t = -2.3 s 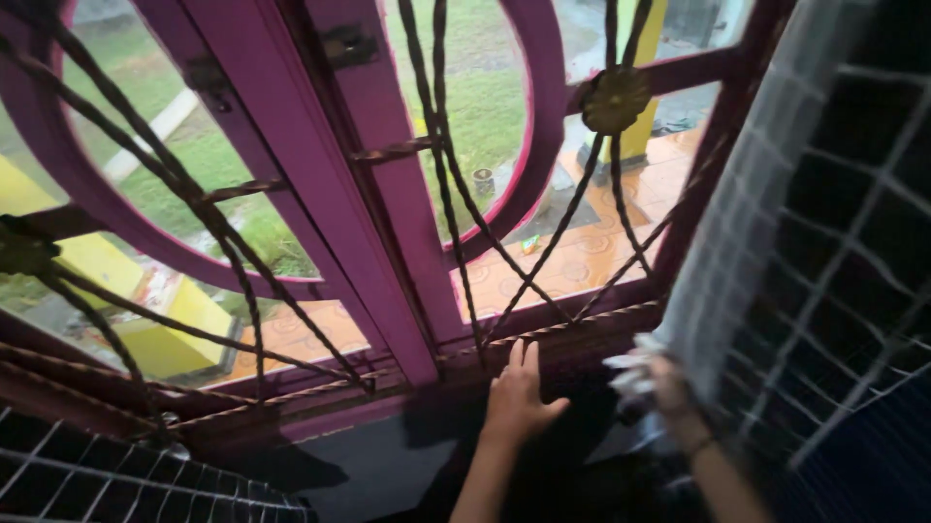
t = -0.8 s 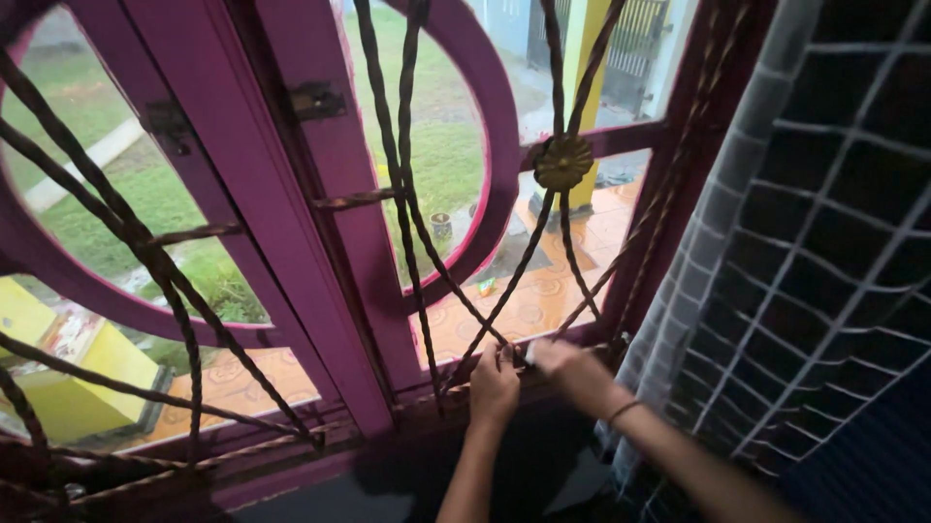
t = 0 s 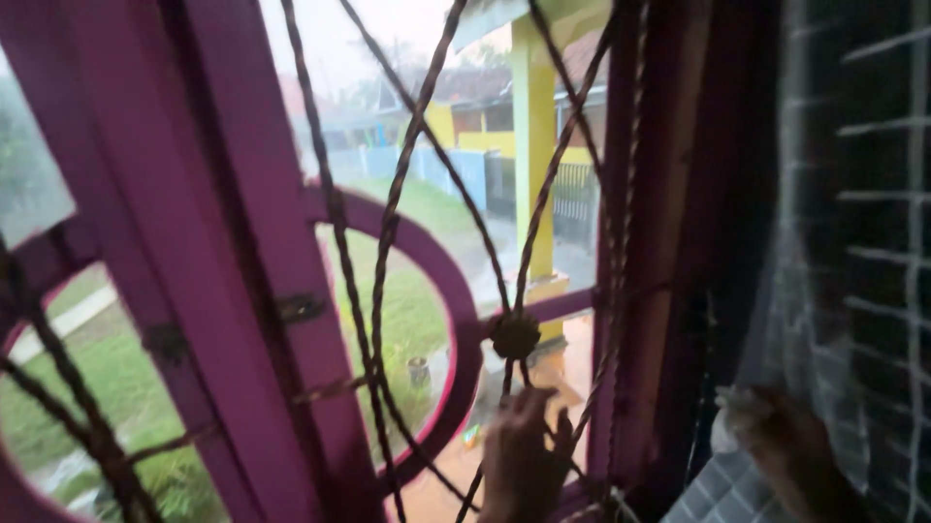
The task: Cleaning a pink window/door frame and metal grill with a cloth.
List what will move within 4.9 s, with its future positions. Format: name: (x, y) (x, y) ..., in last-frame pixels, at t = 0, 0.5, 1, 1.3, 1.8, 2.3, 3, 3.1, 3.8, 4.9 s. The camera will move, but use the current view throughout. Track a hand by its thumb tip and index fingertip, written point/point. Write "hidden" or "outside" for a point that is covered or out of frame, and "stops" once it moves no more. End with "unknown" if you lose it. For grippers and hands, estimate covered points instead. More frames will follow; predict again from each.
small crumpled white cloth: (733, 417) (709, 276) (592, 272) (596, 286) (586, 288) (523, 310) (506, 347) (518, 365) (516, 225) outside
left hand: (564, 420)/(553, 401) (536, 326)/(493, 306) (531, 330)/(502, 323) (532, 332)/(518, 328) (539, 333)/(535, 334) (458, 311)/(524, 323) (483, 314)/(527, 336) (481, 315)/(525, 327) (491, 322)/(531, 350) outside
right hand: (746, 411)/(732, 398) (724, 282)/(718, 260) (594, 255)/(581, 244) (598, 274)/(589, 268) (609, 303)/(589, 288) (542, 323)/(528, 299) (529, 358)/(506, 328) (525, 362)/(509, 343) (533, 252)/(516, 227) outside

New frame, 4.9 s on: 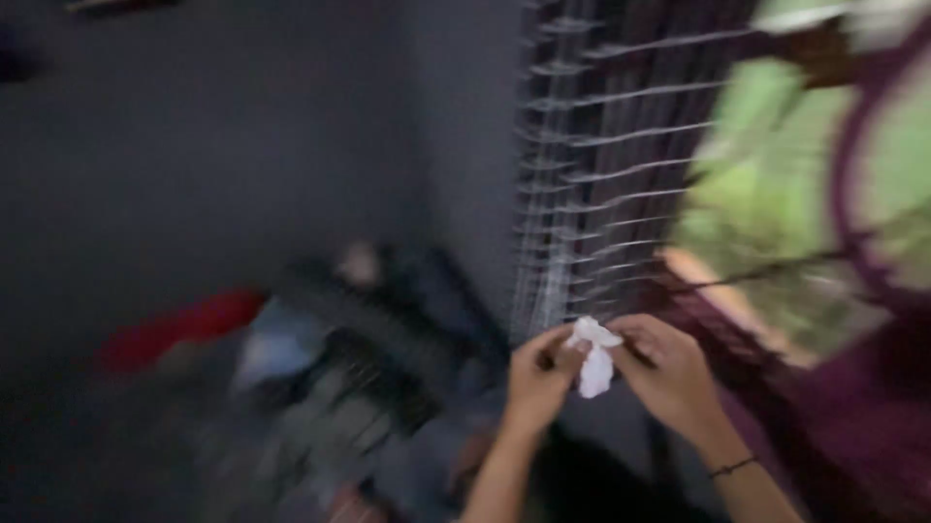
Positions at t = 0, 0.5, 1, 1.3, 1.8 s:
small crumpled white cloth: (592, 356) (417, 396) (429, 399) (450, 384) (613, 353)
left hand: (588, 346)/(591, 335) (411, 405)/(410, 391) (418, 408)/(417, 396) (440, 400)/(440, 391) (610, 353)/(610, 357)
right hand: (615, 351)/(614, 336) (429, 418)/(414, 383) (436, 407)/(433, 387) (455, 400)/(447, 377) (618, 369)/(621, 351)

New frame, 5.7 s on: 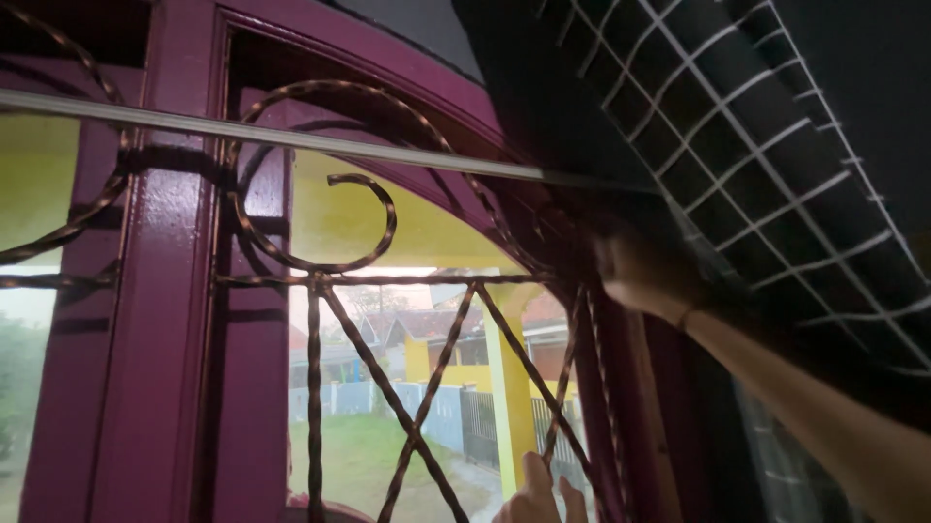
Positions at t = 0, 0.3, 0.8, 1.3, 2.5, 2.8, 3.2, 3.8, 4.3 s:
small crumpled white cloth: (602, 257) (531, 264) (551, 268) (555, 266) (512, 272) (527, 227) (520, 284) (617, 270) (577, 318)
left hand: (561, 483)/(538, 456) (582, 491)/(559, 462) (561, 485)/(534, 468) (524, 317)/(501, 302) (526, 305)/(505, 307) (524, 302)/(501, 303) (536, 308)/(510, 297) (512, 310)/(489, 307) (516, 319)/(492, 312)
right hand: (584, 258)/(594, 257) (558, 312)/(544, 285) (559, 296)/(560, 292) (571, 301)/(567, 282) (544, 286)/(539, 274) (552, 261)/(558, 262) (546, 307)/(526, 274) (622, 262)/(612, 278) (592, 321)/(587, 317)

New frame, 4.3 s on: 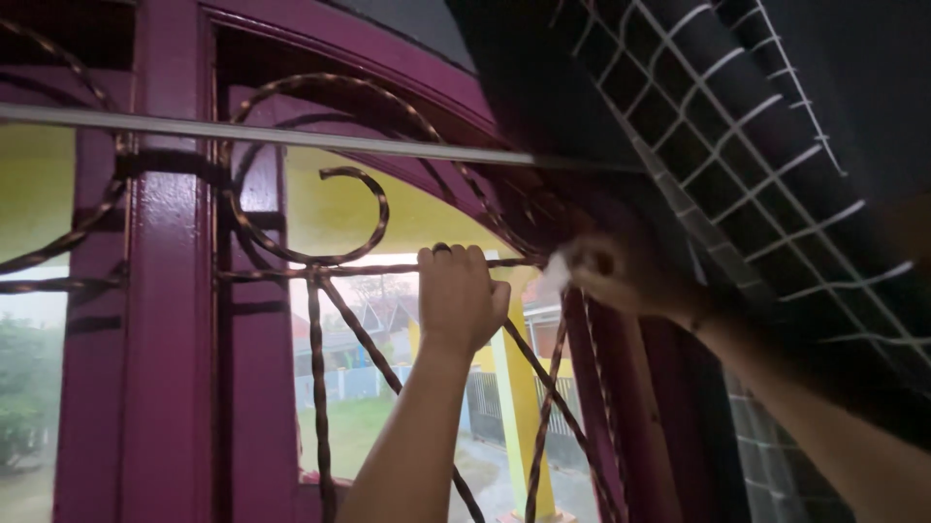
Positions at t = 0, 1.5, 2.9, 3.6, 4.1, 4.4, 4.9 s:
small crumpled white cloth: (556, 275) (577, 345) (574, 445) (602, 398) (600, 379) (594, 328) (556, 267)
right hand: (571, 276)/(566, 272) (578, 374)/(566, 360) (579, 461)/(584, 463) (605, 402)/(610, 399) (605, 364)/(603, 374) (606, 293)/(612, 310) (573, 272)/(550, 262)

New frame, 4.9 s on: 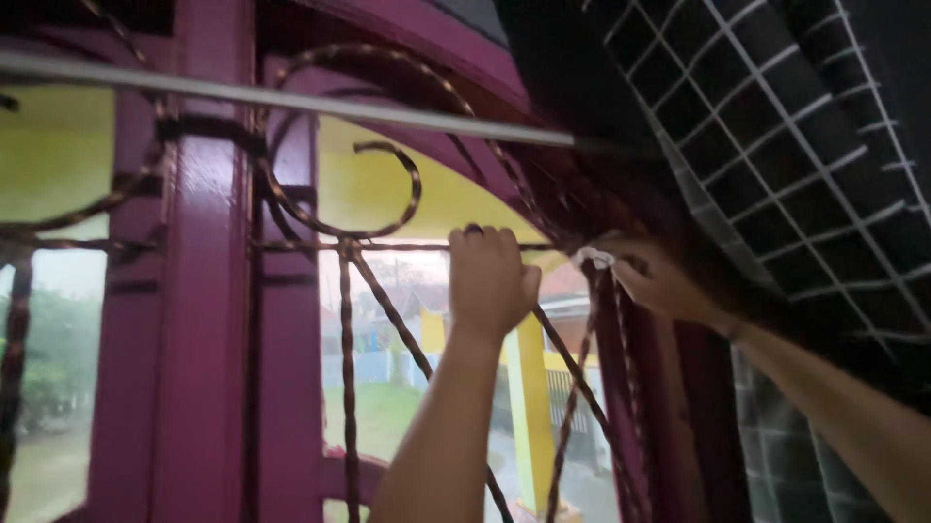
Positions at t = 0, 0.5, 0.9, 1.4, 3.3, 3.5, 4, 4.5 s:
small crumpled white cloth: (592, 257) (618, 262) (621, 321) (633, 445) outside outside outside outside
left hand: (528, 266)/(503, 253) (525, 263)/(504, 255) (530, 268)/(509, 260) (534, 276)/(514, 270) (566, 406)/(548, 377) outside outside outside
right hand: (610, 263)/(586, 252) (633, 261)/(601, 255) (631, 352)/(612, 342) (627, 370)/(630, 375) outside outside outside outside

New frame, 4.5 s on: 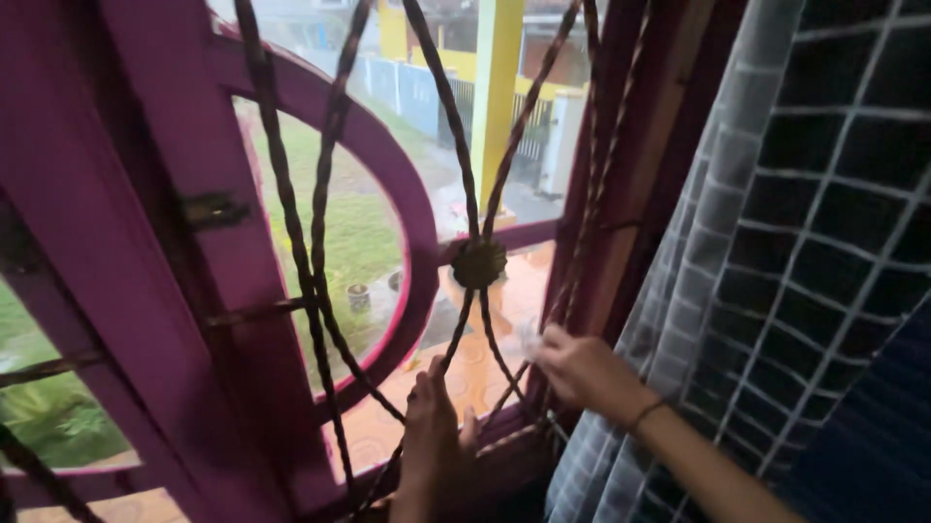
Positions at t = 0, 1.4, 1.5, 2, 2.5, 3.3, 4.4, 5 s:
small crumpled white cloth: (534, 346) (673, 206) (661, 196) (624, 232) (632, 241) (564, 365) (568, 326) (587, 312)
left hand: (471, 410)/(437, 356) (585, 290)/(569, 272) (576, 294)/(570, 275) (569, 293)/(568, 278) (579, 293)/(578, 277) (538, 374)/(533, 356) (536, 363)/(534, 347) (536, 372)/(540, 355)
right hand: (552, 364)/(533, 346) (691, 222)/(674, 220) (674, 213)/(664, 207) (644, 252)/(629, 214) (629, 272)/(628, 265) (568, 370)/(574, 374) (583, 319)/(585, 299) (592, 304)/(591, 306)

